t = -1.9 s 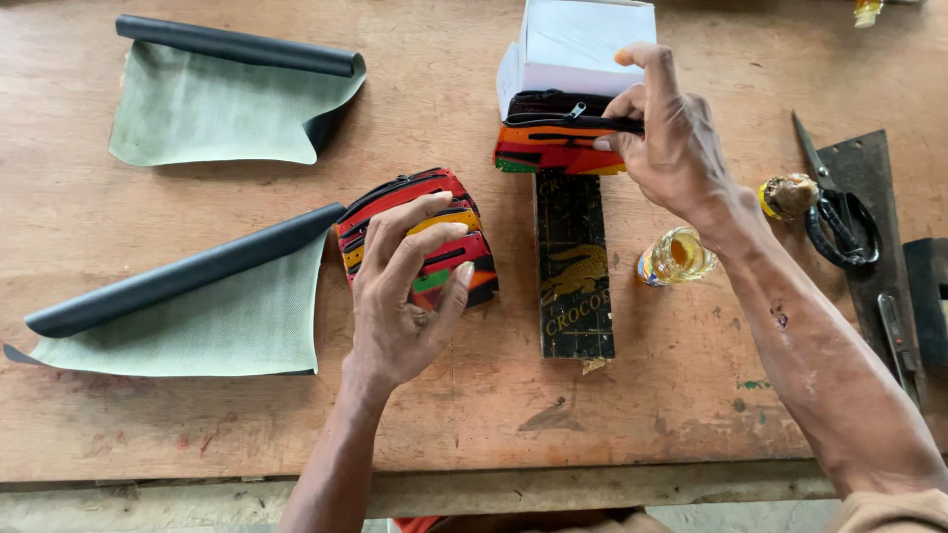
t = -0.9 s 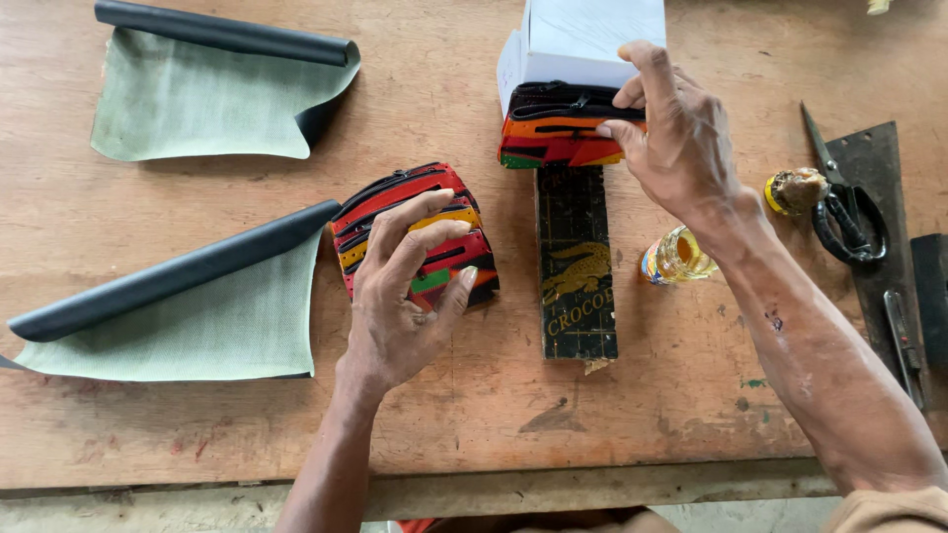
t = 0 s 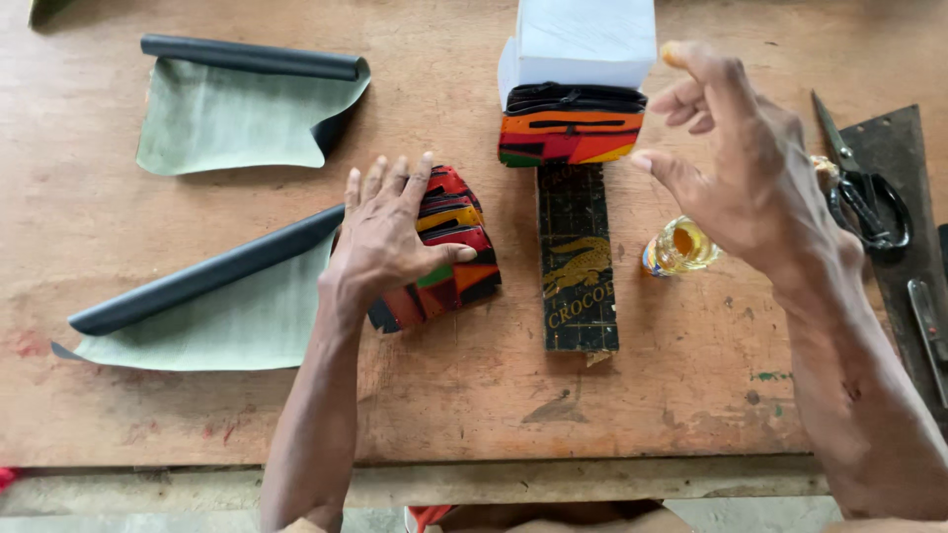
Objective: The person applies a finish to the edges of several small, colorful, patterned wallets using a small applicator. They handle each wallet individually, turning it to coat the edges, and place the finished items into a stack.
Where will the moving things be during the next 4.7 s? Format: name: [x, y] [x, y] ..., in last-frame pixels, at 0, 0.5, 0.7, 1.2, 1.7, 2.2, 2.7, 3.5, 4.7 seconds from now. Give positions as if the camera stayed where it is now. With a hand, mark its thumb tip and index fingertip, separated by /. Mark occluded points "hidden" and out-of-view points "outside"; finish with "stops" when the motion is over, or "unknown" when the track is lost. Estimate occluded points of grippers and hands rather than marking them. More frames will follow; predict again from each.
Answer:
red-topped patchwork wallet: [436, 281] [436, 281] [444, 294] [429, 328] [467, 373] [480, 338] [536, 314] [541, 291] [538, 295]
left hand: [472, 259]/[419, 156] [465, 300]/[450, 224] [465, 314]/[449, 249] [498, 370]/[459, 282] [463, 365]/[457, 287] [499, 341]/[499, 278] [551, 325]/[571, 257] [544, 301]/[567, 237] [552, 311]/[574, 241]
right hand: [637, 158]/[669, 59] [713, 306]/[713, 233] [708, 304]/[706, 240] [713, 287]/[711, 228] [744, 297]/[757, 237] [748, 354]/[818, 245] [600, 409]/[620, 268] [591, 365]/[576, 316] [604, 337]/[615, 269]

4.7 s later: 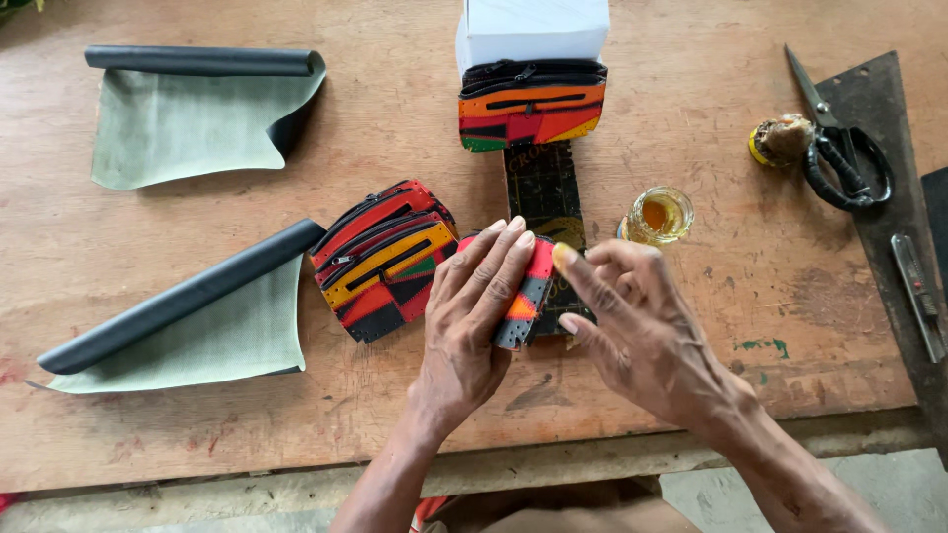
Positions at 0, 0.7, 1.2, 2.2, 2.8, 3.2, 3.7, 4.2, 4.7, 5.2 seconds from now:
red-topped patchwork wallet: [507, 289] [500, 282] [476, 282] [475, 274] [469, 263] [465, 263] [462, 262] [466, 253] [474, 250] [423, 253]
left hand: [514, 304]/[524, 234] [520, 294]/[525, 230] [508, 299]/[536, 245] [511, 296]/[540, 240] [503, 284]/[534, 225] [499, 282]/[532, 223] [494, 280]/[528, 221] [511, 291]/[546, 247] [517, 293]/[551, 244] [418, 235]/[425, 215]
right hand: [572, 326]/[570, 257] [562, 346]/[552, 291] [591, 326]/[577, 272] [596, 344]/[584, 282] [601, 346]/[555, 324] [587, 351]/[547, 311] [590, 366]/[549, 351] [672, 271]/[677, 227] [677, 273]/[689, 238] [715, 297]/[753, 256]

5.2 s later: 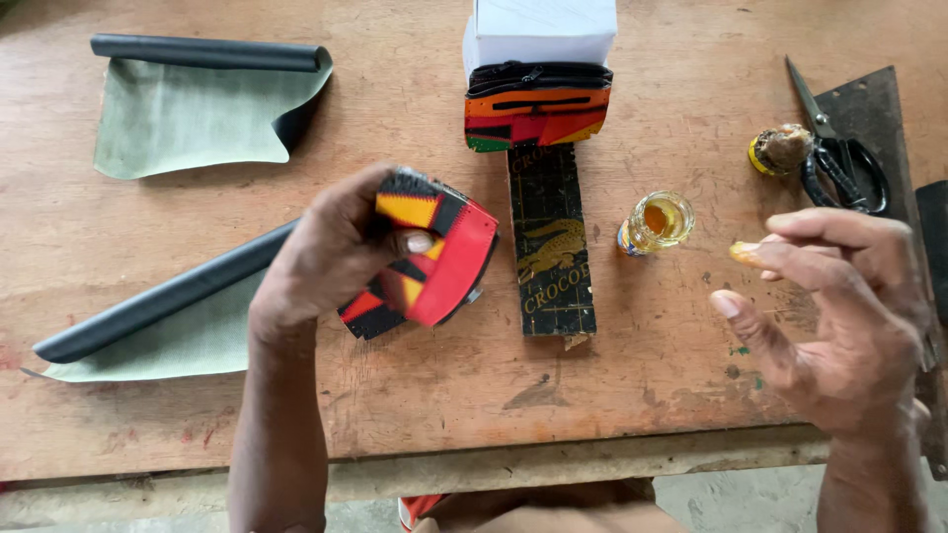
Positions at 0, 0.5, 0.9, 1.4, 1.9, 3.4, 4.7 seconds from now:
red-topped patchwork wallet: [430, 249] [436, 295] [457, 309] [464, 317] [455, 315] [457, 305] [460, 302]
left hand: [426, 230]/[433, 211] [492, 295]/[482, 282] [518, 313]/[515, 302] [526, 324]/[516, 310] [513, 320]/[507, 307] [519, 306]/[515, 292] [522, 303]/[518, 296]
right hand: [719, 301]/[757, 261] [597, 376]/[593, 278] [576, 379]/[578, 262] [573, 380]/[560, 272] [586, 374]/[573, 288] [676, 285]/[671, 249] [580, 382]/[547, 302]

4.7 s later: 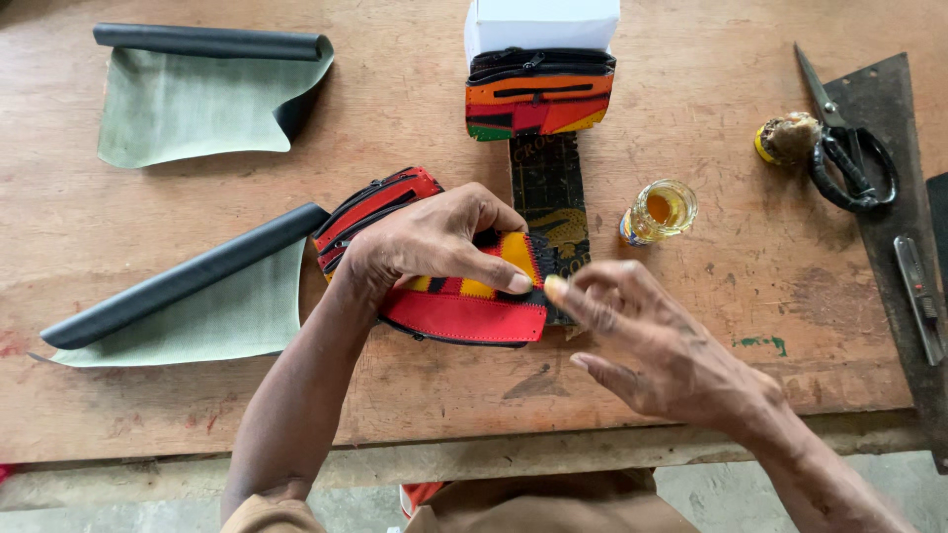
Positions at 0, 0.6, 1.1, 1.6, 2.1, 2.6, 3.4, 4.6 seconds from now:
red-topped patchwork wallet: [464, 290] [461, 285] [459, 295] [530, 290] [540, 284] [527, 317] [574, 334] [589, 319]
left hand: [526, 291]/[523, 285] [521, 286]/[518, 278] [524, 300]/[520, 290] [549, 268]/[553, 233] [470, 243]/[470, 235] [507, 279]/[517, 276] [528, 343]/[523, 334] [512, 319]/[518, 300]
right hand: [584, 372]/[551, 291] [584, 371]/[546, 328] [591, 328]/[555, 273] [569, 322]/[610, 212] [596, 292]/[614, 202] [570, 310]/[587, 209] [610, 292]/[599, 218] [623, 277]/[614, 223]

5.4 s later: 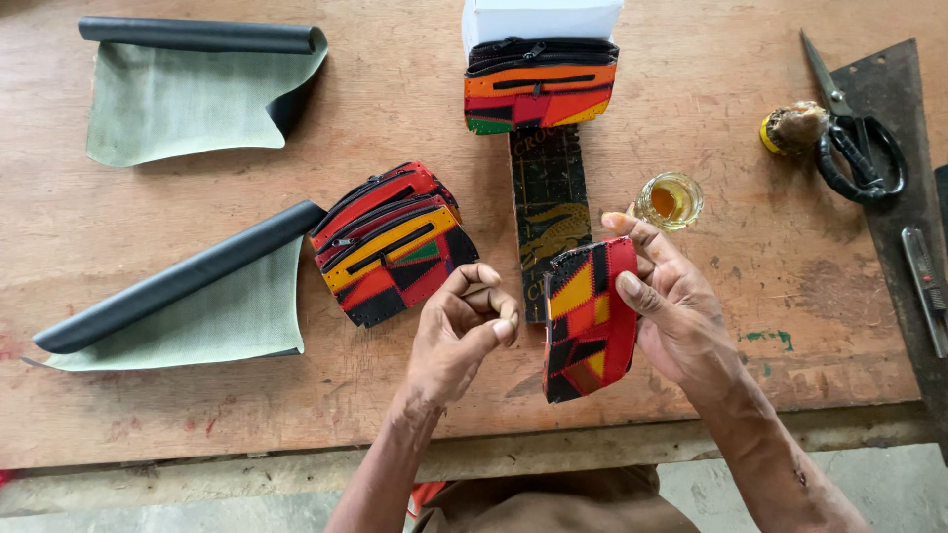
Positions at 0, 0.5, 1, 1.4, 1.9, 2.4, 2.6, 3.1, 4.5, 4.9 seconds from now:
red-topped patchwork wallet: [590, 318] [588, 319] [585, 336] [589, 356] [515, 245] [517, 248] [520, 257] [503, 258] [485, 295] [478, 296]
left hand: [509, 326]/[496, 282] [515, 322]/[503, 301] [529, 375]/[562, 360] [535, 397]/[573, 380] [560, 344]/[537, 288] [560, 355]/[534, 284] [555, 338]/[536, 291] [506, 303]/[505, 281] [472, 291]/[467, 232] [462, 276]/[473, 241]
right hand: [623, 277]/[612, 219] [621, 278]/[609, 219] [615, 283]/[588, 215] [583, 297]/[579, 208] [570, 361]/[598, 250] [569, 359]/[576, 260] [580, 342]/[586, 264] [683, 338]/[663, 326] [670, 283]/[678, 219] [608, 260]/[562, 199]

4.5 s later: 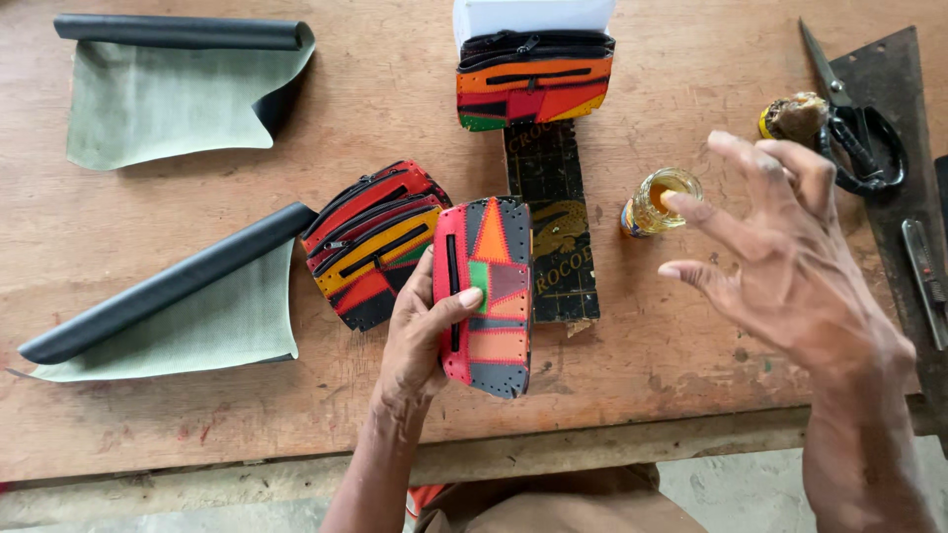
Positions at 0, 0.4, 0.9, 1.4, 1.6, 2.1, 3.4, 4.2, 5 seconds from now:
red-topped patchwork wallet: [484, 296] [477, 297] [484, 299] [502, 302] [509, 301] [524, 312] [521, 306] [514, 290] [525, 269]
left hand: [471, 293]/[466, 231] [460, 277]/[472, 241] [485, 301]/[483, 247] [502, 306]/[511, 256] [505, 305]/[518, 260] [517, 314]/[533, 276] [518, 306]/[531, 260] [512, 294]/[524, 252] [517, 302]/[525, 240]
right hand: [673, 285]/[682, 219] [610, 261]/[563, 199] [682, 266]/[685, 196] [691, 258]/[683, 201] [704, 269]/[703, 208] [617, 373]/[635, 250] [588, 344]/[563, 304] [566, 354]/[549, 289] [666, 266]/[668, 213]

